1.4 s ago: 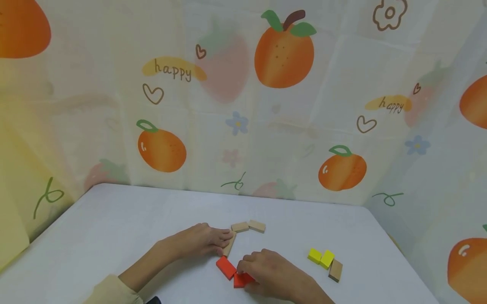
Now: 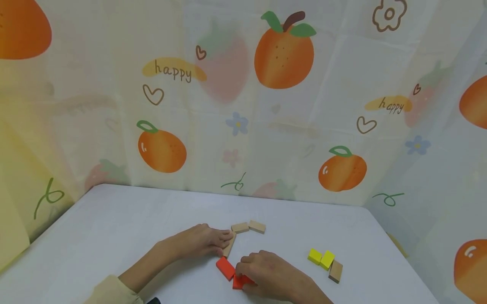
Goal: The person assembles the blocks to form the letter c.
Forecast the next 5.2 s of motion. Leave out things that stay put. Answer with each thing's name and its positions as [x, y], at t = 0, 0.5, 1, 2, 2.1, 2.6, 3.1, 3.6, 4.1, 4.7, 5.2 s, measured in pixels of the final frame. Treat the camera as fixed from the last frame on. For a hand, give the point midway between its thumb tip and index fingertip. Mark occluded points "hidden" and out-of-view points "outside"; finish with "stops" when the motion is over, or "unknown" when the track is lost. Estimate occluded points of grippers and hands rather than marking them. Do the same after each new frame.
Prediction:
long yellow block: [327, 259] [327, 259] [327, 259] [327, 259] [327, 259] [327, 257] [330, 254] [329, 253] [329, 251] [329, 251] [327, 248]
right hand: [234, 285] [233, 283] [246, 271] [310, 256] [316, 258] [319, 261] [319, 258] [321, 255] [322, 253] stops

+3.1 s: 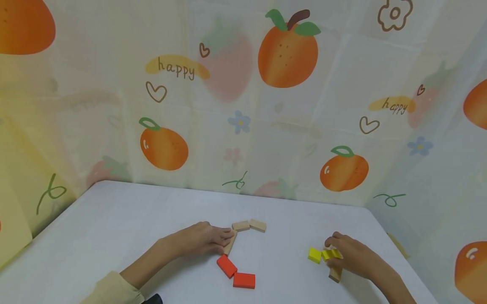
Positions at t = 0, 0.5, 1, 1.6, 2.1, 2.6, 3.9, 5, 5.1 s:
long yellow block: [331, 253] [330, 252] [330, 251] [330, 251] [328, 247] [307, 238] [273, 230] stops
right hand: [320, 257] [322, 255] [323, 253] [323, 253] [321, 250] [300, 239] [268, 231] stops

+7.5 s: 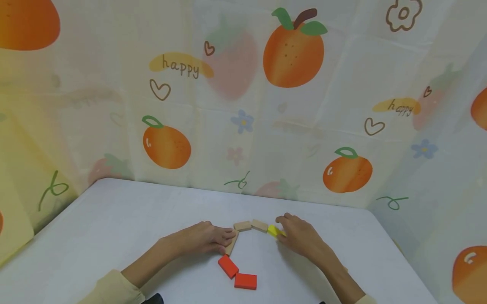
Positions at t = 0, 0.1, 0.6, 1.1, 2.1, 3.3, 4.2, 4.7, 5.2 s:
plain wooden block: [341, 270] [341, 270] [341, 270] [338, 275] [338, 275] [299, 270] [265, 285] stops
right hand: [274, 230] [277, 230] [300, 239] [326, 268] [330, 271] [293, 271] [261, 287] stops

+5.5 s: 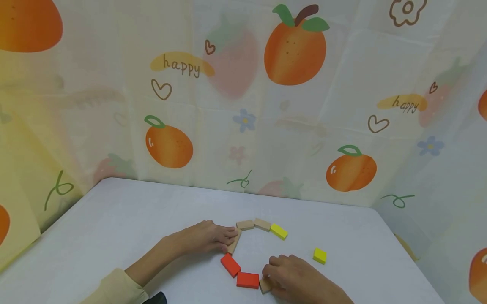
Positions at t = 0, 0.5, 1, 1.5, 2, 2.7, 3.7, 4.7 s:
small yellow block: [320, 256] [320, 256] [320, 256] [320, 256] [320, 256] [320, 255] [316, 256] [287, 270]
right hand: [262, 286] [263, 288] [262, 288] [278, 274] [304, 256] [310, 258] [308, 260] [279, 276]

